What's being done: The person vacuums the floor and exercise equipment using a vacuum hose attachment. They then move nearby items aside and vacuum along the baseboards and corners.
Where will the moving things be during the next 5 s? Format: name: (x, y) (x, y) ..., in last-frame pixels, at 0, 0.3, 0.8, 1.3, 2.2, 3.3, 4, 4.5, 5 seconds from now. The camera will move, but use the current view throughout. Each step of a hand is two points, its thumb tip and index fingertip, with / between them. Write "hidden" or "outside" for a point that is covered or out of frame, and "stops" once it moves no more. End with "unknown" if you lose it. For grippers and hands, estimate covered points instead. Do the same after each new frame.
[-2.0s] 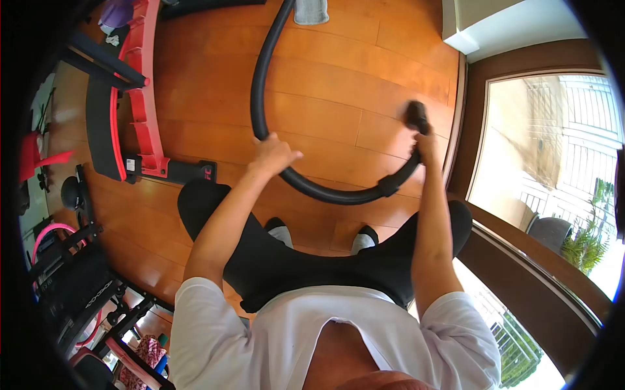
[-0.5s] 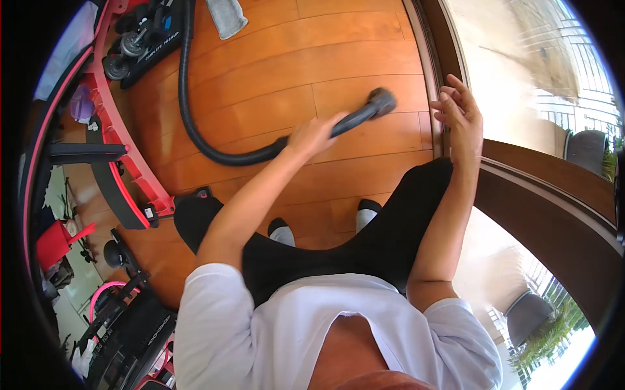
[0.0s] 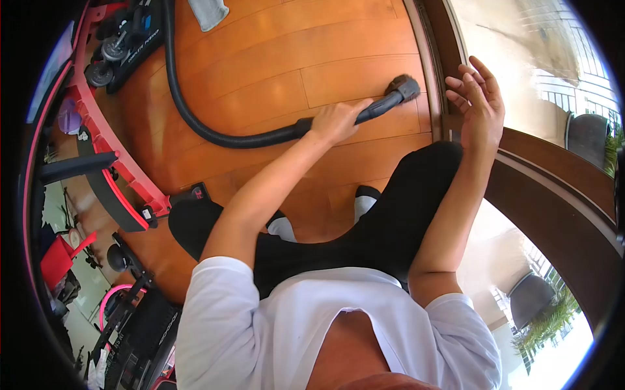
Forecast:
black vacuum hose with brush nozzle: (365, 114) (248, 183) (293, 142) (277, 93) (184, 128) (259, 36) (361, 4) outside outside
left hand: (355, 123)/(371, 100) (237, 194)/(249, 171) (283, 157)/(294, 131) (275, 107)/(271, 82) (186, 140)/(180, 125) (263, 47)/(256, 37) (275, 46)/(271, 28) (265, 45)/(263, 36) (227, 14)/(217, 1)
right hand: (469, 77)/(470, 61) (458, 69)/(457, 54) (441, 63)/(440, 48) (317, 92)/(318, 63) (165, 92)/(155, 69) (263, 30)/(281, 19) outside outside outside

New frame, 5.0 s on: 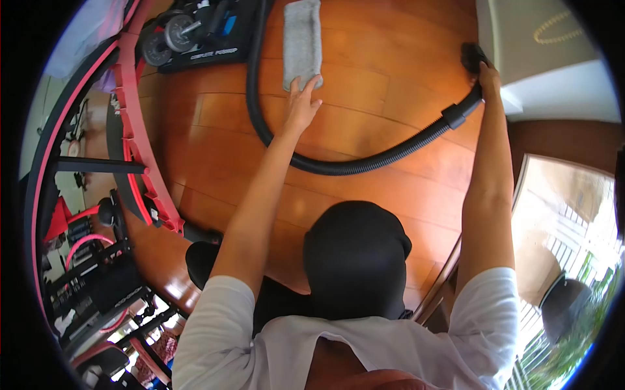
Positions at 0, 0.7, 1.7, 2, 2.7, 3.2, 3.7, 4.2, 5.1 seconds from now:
black vacuum hose with brush nozzle: (472, 99) (476, 81) (435, 142) (337, 53) (326, 31) (278, 10) (268, 37) (277, 21) outside
gray cleaning cloth: (303, 45) (310, 27) hidden hidden hidden hidden hidden hidden hidden
left hand: (321, 101)/(317, 75) (312, 48)/(303, 31) unknown
right hand: (479, 61)/(479, 57) (483, 42)/(487, 41) (439, 86)/(450, 78) (337, 59)/(345, 44) (316, 21)/(327, 14) outside (230, 29)/(235, 21) outside outside

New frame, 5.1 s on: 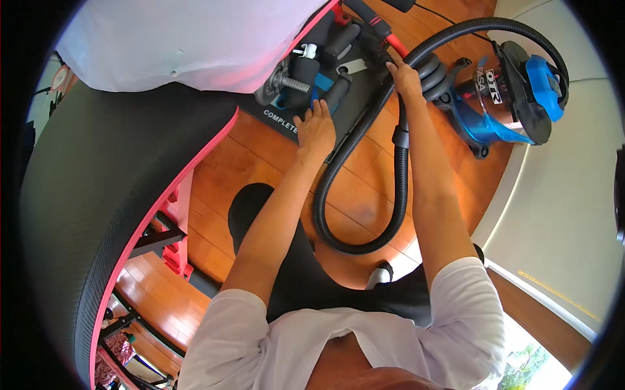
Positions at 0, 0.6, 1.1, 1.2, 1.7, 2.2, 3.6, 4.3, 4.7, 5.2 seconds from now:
black vacuum hose with brush nozzle: (401, 117) (396, 120) (395, 131) (390, 148) (381, 142) (383, 146) (386, 198) (367, 163) (345, 179) (318, 168)
left hand: (324, 119)/(319, 99) (326, 121)/(320, 101) (333, 126)/(320, 100) (336, 126)/(321, 98) (337, 128)/(324, 96) (335, 128)/(324, 97) (320, 116)/(322, 98) stops
right hand: (387, 63)/(393, 57) (374, 58)/(378, 48) (380, 76)/(384, 67) (373, 85)/(379, 76) (372, 82)/(382, 73) (387, 89)/(397, 85) (358, 155)/(360, 135) (359, 167)/(362, 146) (334, 181)/(333, 160) (300, 161)/(303, 150)

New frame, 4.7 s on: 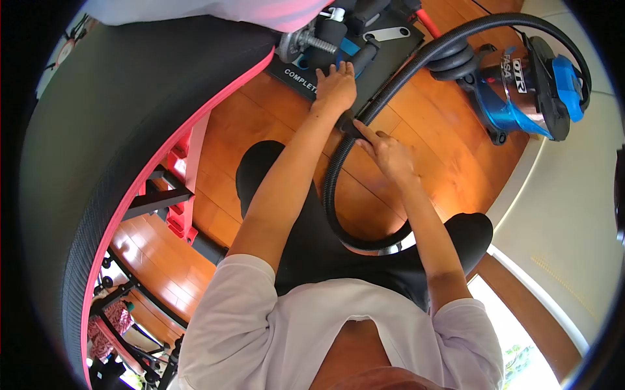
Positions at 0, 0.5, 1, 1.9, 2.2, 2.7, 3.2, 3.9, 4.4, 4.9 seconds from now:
black vacuum hose with brush nozzle: (369, 142) (341, 129) (353, 140) (357, 154) (337, 141) (297, 102) (293, 104) (353, 153) (397, 162) (405, 139)
left hand: (346, 79)/(346, 63) (345, 78)/(348, 64) (303, 74)/(298, 67) (328, 114)/(327, 119) (304, 98)/(302, 105) (292, 75)/(291, 79) (292, 71)/(283, 70) (345, 120)/(321, 109) (424, 163)/(381, 138) (410, 102)/(365, 82)
right hand: (358, 144)/(357, 122) (323, 121)/(326, 110) (345, 145)/(348, 123) (370, 181)/(371, 156) (352, 170)/(351, 143) (302, 123)/(310, 103) (291, 123)/(301, 108) (353, 170)/(359, 142) (402, 212)/(408, 184) (400, 157)/(402, 138)

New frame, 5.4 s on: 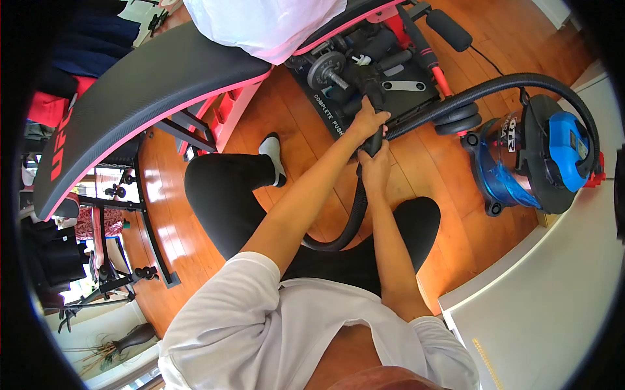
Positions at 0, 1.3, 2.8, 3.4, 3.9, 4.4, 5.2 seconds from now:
black vacuum hose with brush nozzle: (373, 142) (404, 73) (379, 76) (377, 75) (380, 76) (399, 76) (428, 61)
left hand: (387, 114)/(369, 96) (364, 118)/(359, 96) unknown
right hand: (360, 151)/(374, 143) (395, 80)/(411, 73) (371, 63)/(379, 59) (364, 68)/(380, 58) (367, 68)/(385, 54) (389, 79)/(405, 72) (417, 61)/(435, 60)

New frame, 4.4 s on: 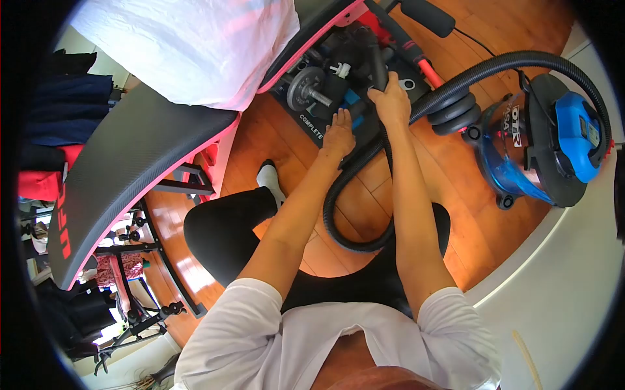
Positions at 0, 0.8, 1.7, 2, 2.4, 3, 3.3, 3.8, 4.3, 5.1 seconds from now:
black vacuum hose with brush nozzle: (382, 86) (410, 63) (416, 81) (426, 79) (441, 190) (413, 175) (394, 158) (367, 230) (416, 182) (417, 196)
left hand: (351, 137)/(344, 109) (352, 136)/(345, 110) (351, 136)/(345, 110) (351, 136)/(345, 109) (357, 151)/(356, 125) (333, 115)/(321, 96) (333, 129)/(324, 107) (380, 239)/(371, 214) (415, 198)/(413, 172) (421, 207)/(418, 179)
right hand: (371, 92)/(388, 79) (398, 67)/(418, 60) (405, 91)/(424, 84) (411, 87)/(431, 82) (421, 200)/(432, 187) (402, 187)/(413, 177) (384, 171)/(399, 163) (353, 238)/(354, 232) (395, 201)/(397, 199) (394, 215)/(396, 215)

